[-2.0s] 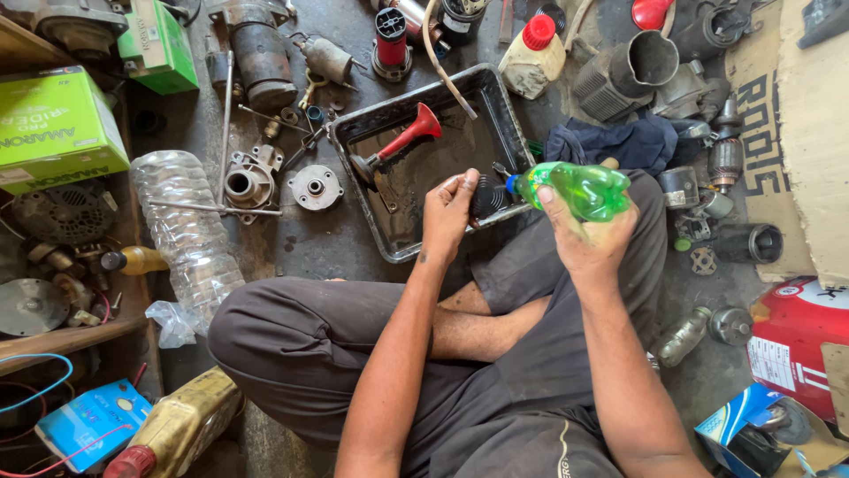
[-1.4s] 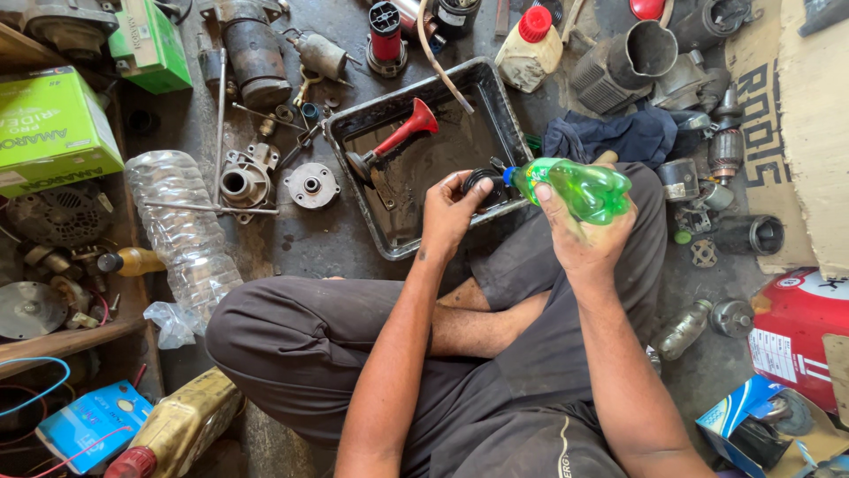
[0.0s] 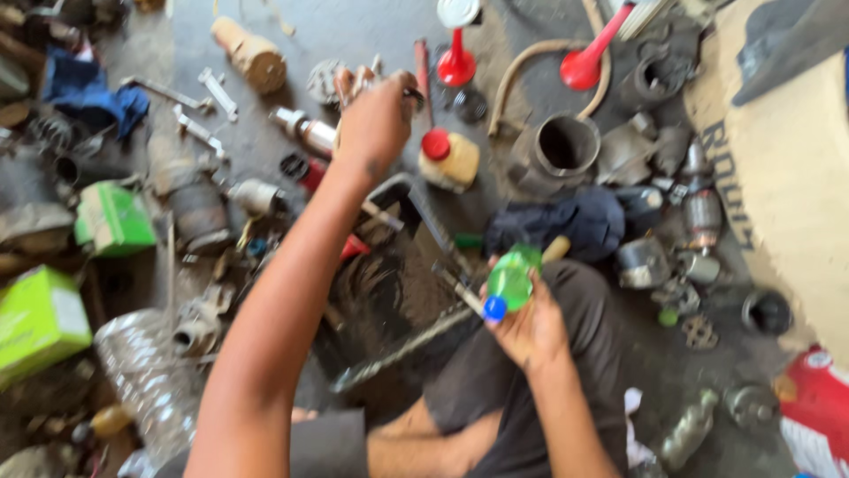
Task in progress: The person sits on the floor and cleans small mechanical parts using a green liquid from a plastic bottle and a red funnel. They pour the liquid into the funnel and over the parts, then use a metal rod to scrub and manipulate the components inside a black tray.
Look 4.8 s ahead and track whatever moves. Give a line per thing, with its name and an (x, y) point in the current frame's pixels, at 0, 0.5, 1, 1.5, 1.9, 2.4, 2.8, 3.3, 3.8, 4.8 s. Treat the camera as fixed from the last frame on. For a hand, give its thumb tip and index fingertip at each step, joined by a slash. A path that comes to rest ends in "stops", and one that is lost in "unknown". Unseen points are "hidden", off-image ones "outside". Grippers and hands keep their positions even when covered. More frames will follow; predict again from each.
green plastic bottle with blue cap: (511, 281) (505, 290) (530, 231) (506, 201) (488, 206) (480, 212) stops
red funnel-shaped horn with metal base: (350, 248) (350, 248) (350, 248) (350, 248) (340, 273) (363, 307) (364, 302) (360, 318) (392, 296) (396, 304)
round metal horn cap: hidden hidden hidden hidden (318, 320) (339, 336) (338, 321) (346, 335) (354, 322) (357, 323)
left hand: (406, 105)/(411, 93) (410, 43)/(421, 22) (314, 285)/(302, 257) (330, 313)/(311, 275) (337, 344)/(316, 308) (351, 367)/(339, 319) (350, 346)/(329, 309) (361, 359)/(337, 327) (362, 338)/(338, 320) (359, 351)/(340, 320)
right hand: (535, 269)/(495, 260) (530, 282)/(500, 270) (531, 228)/(514, 244) (509, 194)/(502, 208) (513, 199)/(487, 206) (484, 244)/(499, 225) (447, 320)/(456, 305) (365, 349)/(352, 333) (368, 336)/(357, 321) (372, 336)/(363, 323)

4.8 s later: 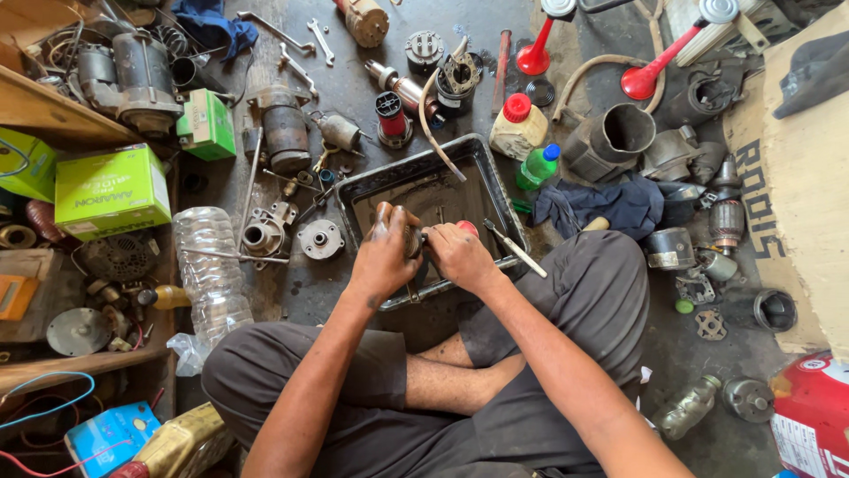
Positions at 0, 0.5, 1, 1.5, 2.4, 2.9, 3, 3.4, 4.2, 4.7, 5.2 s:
red funnel-shaped horn with metal base: (448, 235) (449, 234) (432, 221) (446, 224) (418, 221) (420, 218) (422, 219) (432, 221) (443, 220) stops
round metal horn cap: (414, 243) (412, 243) (388, 227) (404, 280) stops
thin pale-handled cleaning brush: (515, 248) (515, 248) (515, 248) (515, 248) (498, 241) (491, 251) (482, 258) (475, 251) (486, 238) (482, 243) (488, 230)
left hand: (419, 255)/(411, 219) (422, 252)/(408, 216) (421, 236)/(385, 210) (428, 237)/(416, 204) (421, 240)/(402, 200) (420, 238)/(401, 195) (418, 236)/(400, 193) (430, 245)/(411, 201) (437, 243)/(423, 202) stops
right hand: (430, 249)/(425, 233) (433, 247)/(427, 231) (444, 229)/(449, 218) (443, 231)/(446, 223) (502, 250)/(501, 239) (482, 251)/(491, 251) (481, 252)/(486, 247) (468, 251)/(469, 245) (460, 241)/(465, 234) (457, 238)/(463, 231) (453, 238)/(459, 232)

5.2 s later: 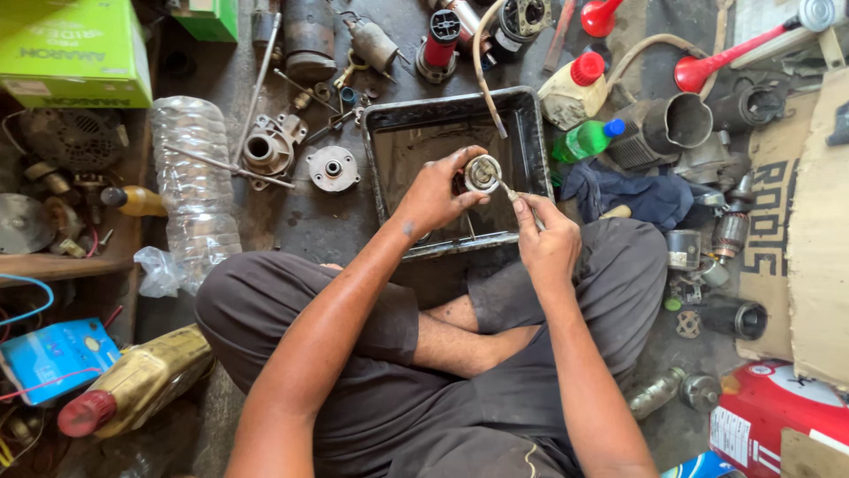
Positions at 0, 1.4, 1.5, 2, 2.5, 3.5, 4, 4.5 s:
red funnel-shaped horn with metal base: (480, 175) (470, 170) (470, 170) (461, 171) (457, 171) (477, 190) stops
thin pale-handled cleaning brush: (515, 198) (486, 187) (471, 190) (477, 188) (484, 183) (496, 189) (505, 196) (494, 186)
left hand: (488, 198)/(483, 151) (439, 185)/(425, 161) (440, 184)/(427, 159) (439, 182)/(426, 155) (438, 176)/(416, 142) (457, 194)/(470, 159) (454, 183)/(462, 163) (455, 189)/(464, 168)
right hand: (512, 203)/(516, 197) (490, 198)/(487, 194) (482, 202)/(481, 195) (488, 197)/(489, 191) (496, 195)/(495, 187) (502, 197)/(502, 194) stops

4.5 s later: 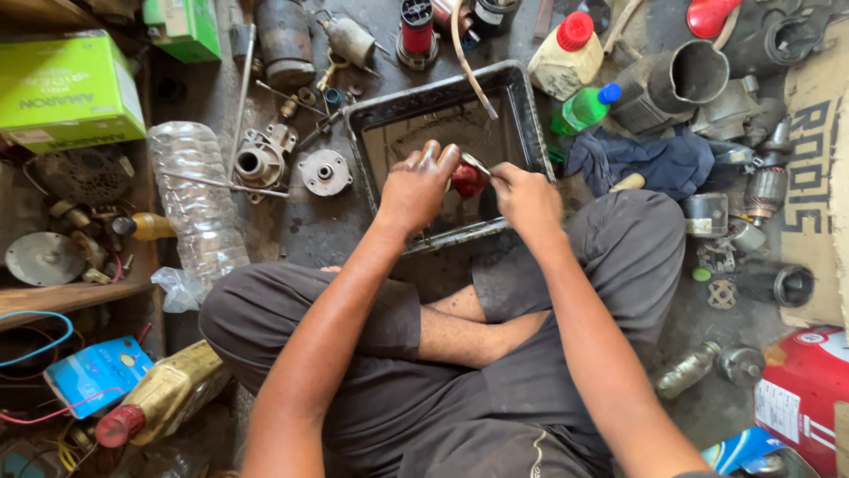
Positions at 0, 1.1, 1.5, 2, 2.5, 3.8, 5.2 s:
red funnel-shaped horn with metal base: (463, 179) (452, 163) (451, 172) (454, 177) (452, 171) (454, 165) (471, 187)
thin pale-handled cleaning brush: (486, 171) (479, 175) (500, 202) (507, 195) (474, 188) (460, 187) (489, 179)
left hand: (446, 180)/(453, 157) (425, 170)/(398, 151) (424, 150)/(402, 151) (420, 146)/(417, 161) (404, 139)/(403, 156) (418, 132)/(413, 161) (470, 165)/(457, 172)
right hand: (499, 180)/(499, 174) (481, 191)/(481, 187) (510, 209)/(512, 205) (512, 199)/(517, 195) (474, 198)/(482, 203) (475, 194)/(481, 194) (487, 177)/(495, 175)

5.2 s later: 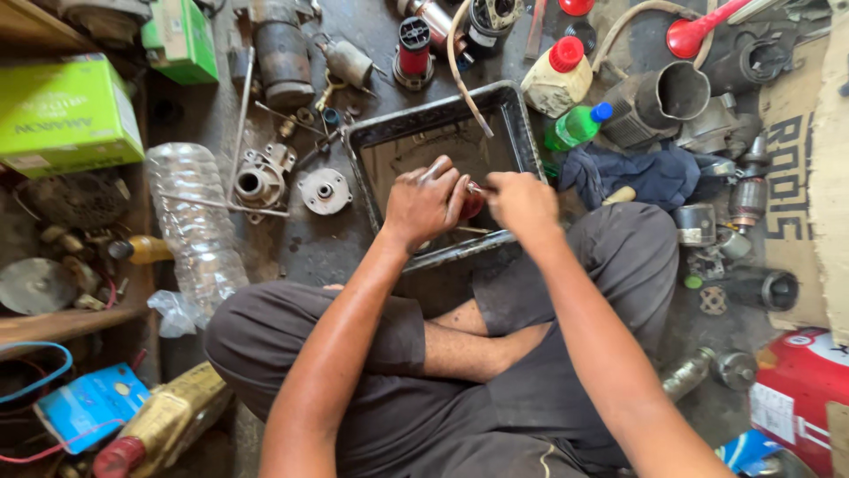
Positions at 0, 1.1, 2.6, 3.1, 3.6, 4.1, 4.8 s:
red funnel-shaped horn with metal base: (470, 200) (468, 200) (445, 171) (441, 161) (444, 162) (437, 164) (436, 171)
thin pale-handled cleaning brush: (484, 191) (481, 193) (492, 199) (438, 191) (460, 184) stops
left hand: (467, 180)/(454, 186) (467, 184)/(454, 190) (431, 158)/(411, 144) (416, 138)/(412, 138) (401, 141)/(405, 150) (389, 142)/(397, 154) (394, 143)/(400, 154)
right hand: (482, 190)/(490, 187) (483, 192)/(494, 191) (497, 207)/(504, 199) (452, 194)/(455, 189) (460, 192)/(463, 191) (458, 201)/(461, 201) (456, 199)/(459, 200)

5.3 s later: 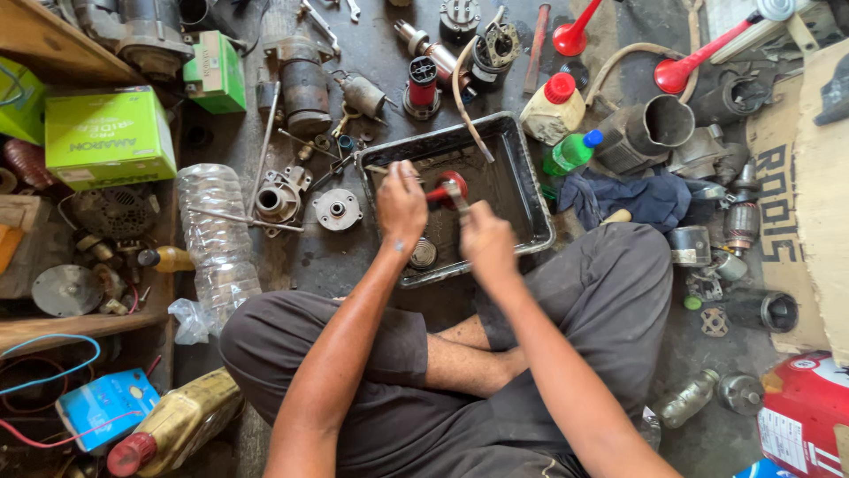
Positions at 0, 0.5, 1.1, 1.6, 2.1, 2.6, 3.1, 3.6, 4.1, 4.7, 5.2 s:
red funnel-shaped horn with metal base: (440, 190) (453, 198) (455, 196) (452, 195) (450, 198) (476, 205) (483, 206) (467, 198) stops
thin pale-handled cleaning brush: (460, 203) (477, 202) (483, 199) (465, 191) (473, 198) (495, 211) (509, 217) (494, 195) (477, 202) stops
left hand: (406, 163)/(412, 177) (444, 169)/(442, 166) (443, 164)/(438, 159) (443, 166)/(438, 162) (440, 162)/(422, 172) (460, 222)/(449, 168) (485, 226)/(482, 179) (462, 222)/(456, 178) (458, 220)/(446, 168) stops
right hand: (463, 220)/(468, 219) (481, 206)/(483, 200) (479, 202)/(481, 199) (476, 200)/(480, 195) (478, 206)/(481, 204) (497, 216)/(500, 210) (516, 223)/(518, 219) (500, 206)/(502, 204) (490, 208)/(492, 204) (492, 213)/(494, 208) (485, 209)/(487, 204)

